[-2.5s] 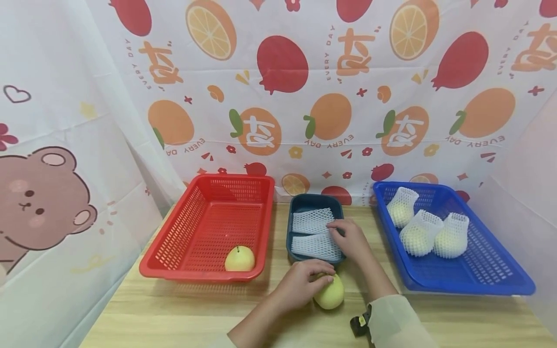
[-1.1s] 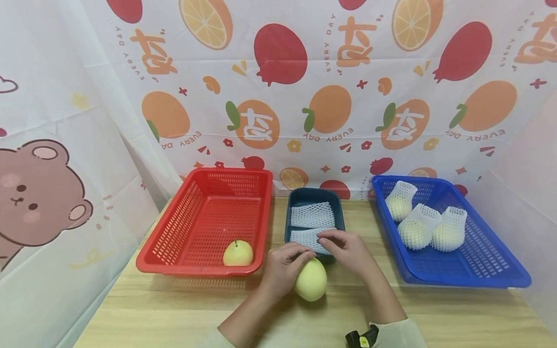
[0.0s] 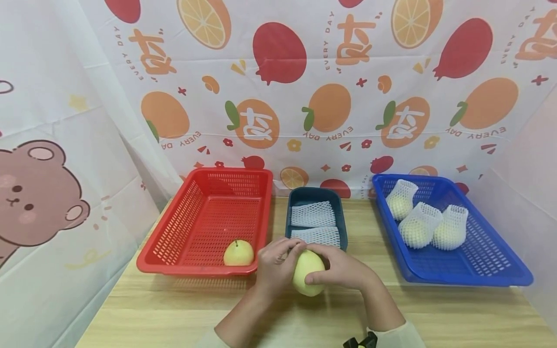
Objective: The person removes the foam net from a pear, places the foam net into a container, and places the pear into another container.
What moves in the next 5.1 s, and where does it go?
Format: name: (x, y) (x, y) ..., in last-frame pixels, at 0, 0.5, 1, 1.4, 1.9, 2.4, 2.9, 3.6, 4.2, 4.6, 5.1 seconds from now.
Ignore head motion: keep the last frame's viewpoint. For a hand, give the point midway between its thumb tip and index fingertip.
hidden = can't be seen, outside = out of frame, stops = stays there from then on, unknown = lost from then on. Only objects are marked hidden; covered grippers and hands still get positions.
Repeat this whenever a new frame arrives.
yellow pear: (309, 274) (310, 271) (312, 255) (312, 246) (304, 244) (300, 240) (268, 228) (200, 242) (211, 252) stops
left hand: (291, 246) (294, 246) (300, 244) (299, 239) (288, 235) (284, 230) (257, 220) (191, 235) (203, 247) stops
right hand: (284, 265) (284, 264) (289, 254) (291, 246) (284, 245) (284, 240) (267, 250) (242, 280) stops

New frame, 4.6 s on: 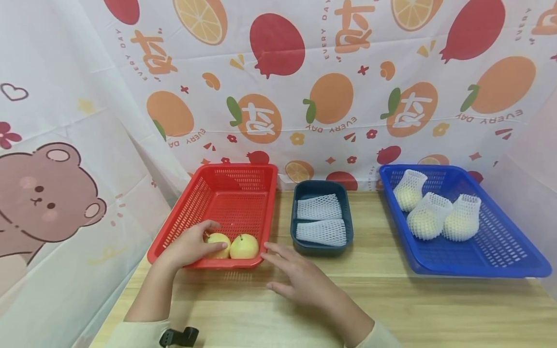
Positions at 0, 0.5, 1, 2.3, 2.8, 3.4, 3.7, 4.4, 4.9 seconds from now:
yellow pear: (426, 223) (426, 223) (426, 223) (426, 223) (422, 221) (420, 219) (423, 217) (391, 261) (333, 291)
white foam net: (429, 217) (429, 217) (429, 217) (429, 217) (425, 214) (423, 211) (428, 210) (397, 254) (335, 286)
left hand: (208, 238) (209, 239) (207, 228) (405, 261) (406, 265) (408, 265) (399, 237) (380, 256) (322, 294)
right hand: (248, 271) (248, 271) (273, 258) (428, 205) (420, 215) (422, 210) (424, 203) (390, 248) (322, 279)

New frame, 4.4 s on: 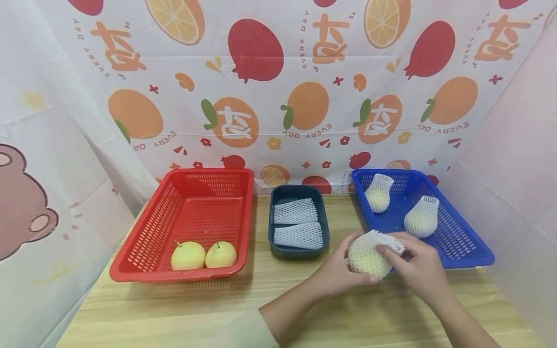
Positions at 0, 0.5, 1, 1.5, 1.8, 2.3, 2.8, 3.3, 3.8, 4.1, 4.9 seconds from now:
yellow pear: (368, 260) (315, 293) (298, 294) stops
white foam net: (373, 253) (316, 287) (299, 289) (298, 286) (299, 286) (299, 286) (299, 285) (298, 281) (299, 276) (300, 272) (299, 251)
left hand: (356, 256) (302, 297) (283, 302) (285, 280) (288, 271) (289, 275) (289, 275) (287, 271) (286, 275) (286, 272) (292, 253)
right hand: (365, 248) (303, 282) (282, 282) (288, 280) (290, 276) (288, 277) (288, 270) (283, 280) (283, 278) (281, 280) (284, 266)

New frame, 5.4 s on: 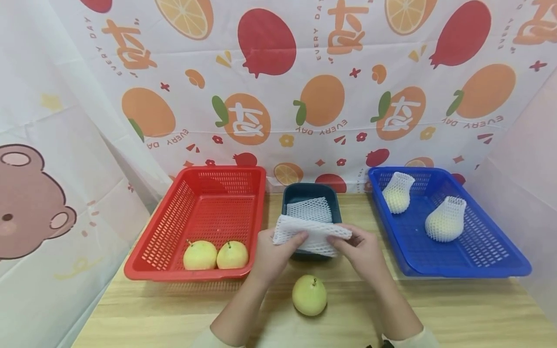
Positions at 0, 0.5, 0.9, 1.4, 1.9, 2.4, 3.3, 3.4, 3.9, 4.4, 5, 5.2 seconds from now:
yellow pear: (309, 296) (309, 296) (309, 296) (309, 296) (309, 296) (309, 296) (311, 298) (311, 298) (311, 294) (306, 271) (291, 251) (286, 249)
white foam net: (311, 235) (327, 208) (315, 214) (309, 220) stops
left hand: (291, 231) (286, 208) (298, 226) (303, 236) (301, 238) (306, 250) (304, 290) (305, 290) (305, 283) (295, 258) (274, 235) (269, 232)
right hand: (314, 234) (330, 207) (316, 210) (309, 212) (300, 225) (299, 232) (301, 226) (301, 226) (302, 224) (295, 222) (268, 240) (263, 245)

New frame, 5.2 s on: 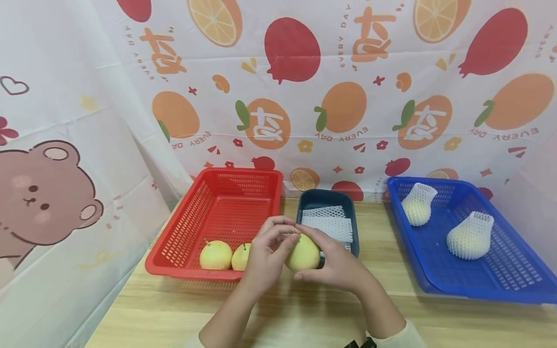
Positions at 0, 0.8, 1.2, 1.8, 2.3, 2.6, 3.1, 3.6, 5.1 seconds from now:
yellow pear: (302, 253) (286, 232) (273, 224) (217, 212) (208, 227) (206, 236) stops
left hand: (285, 236) (274, 222) (264, 215) (206, 203) (199, 222) (195, 230) (197, 214) (277, 223) (421, 281)
right hand: (279, 249) (264, 231) (257, 224) (242, 253) (243, 256) (243, 255) (246, 252) (307, 240) (460, 228)

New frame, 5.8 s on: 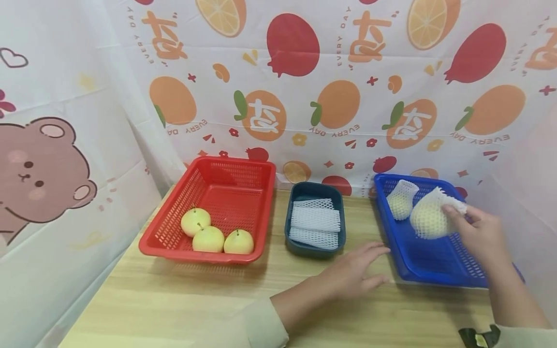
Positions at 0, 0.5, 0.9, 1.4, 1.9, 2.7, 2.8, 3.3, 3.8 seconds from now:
yellow pear: (432, 218) (352, 271) (320, 287) (313, 292) (312, 289) stops
white foam net: (436, 213) (354, 263) (321, 281) (313, 286) (314, 284) (316, 280) (316, 279) (321, 269) (315, 253)
left hand: (377, 264) (326, 246) (306, 262) (297, 272) (300, 273) (304, 263) (306, 262) (305, 257) (301, 246)
right hand: (434, 209) (343, 251) (307, 268) (296, 272) (306, 274) (297, 269) (294, 269) stops

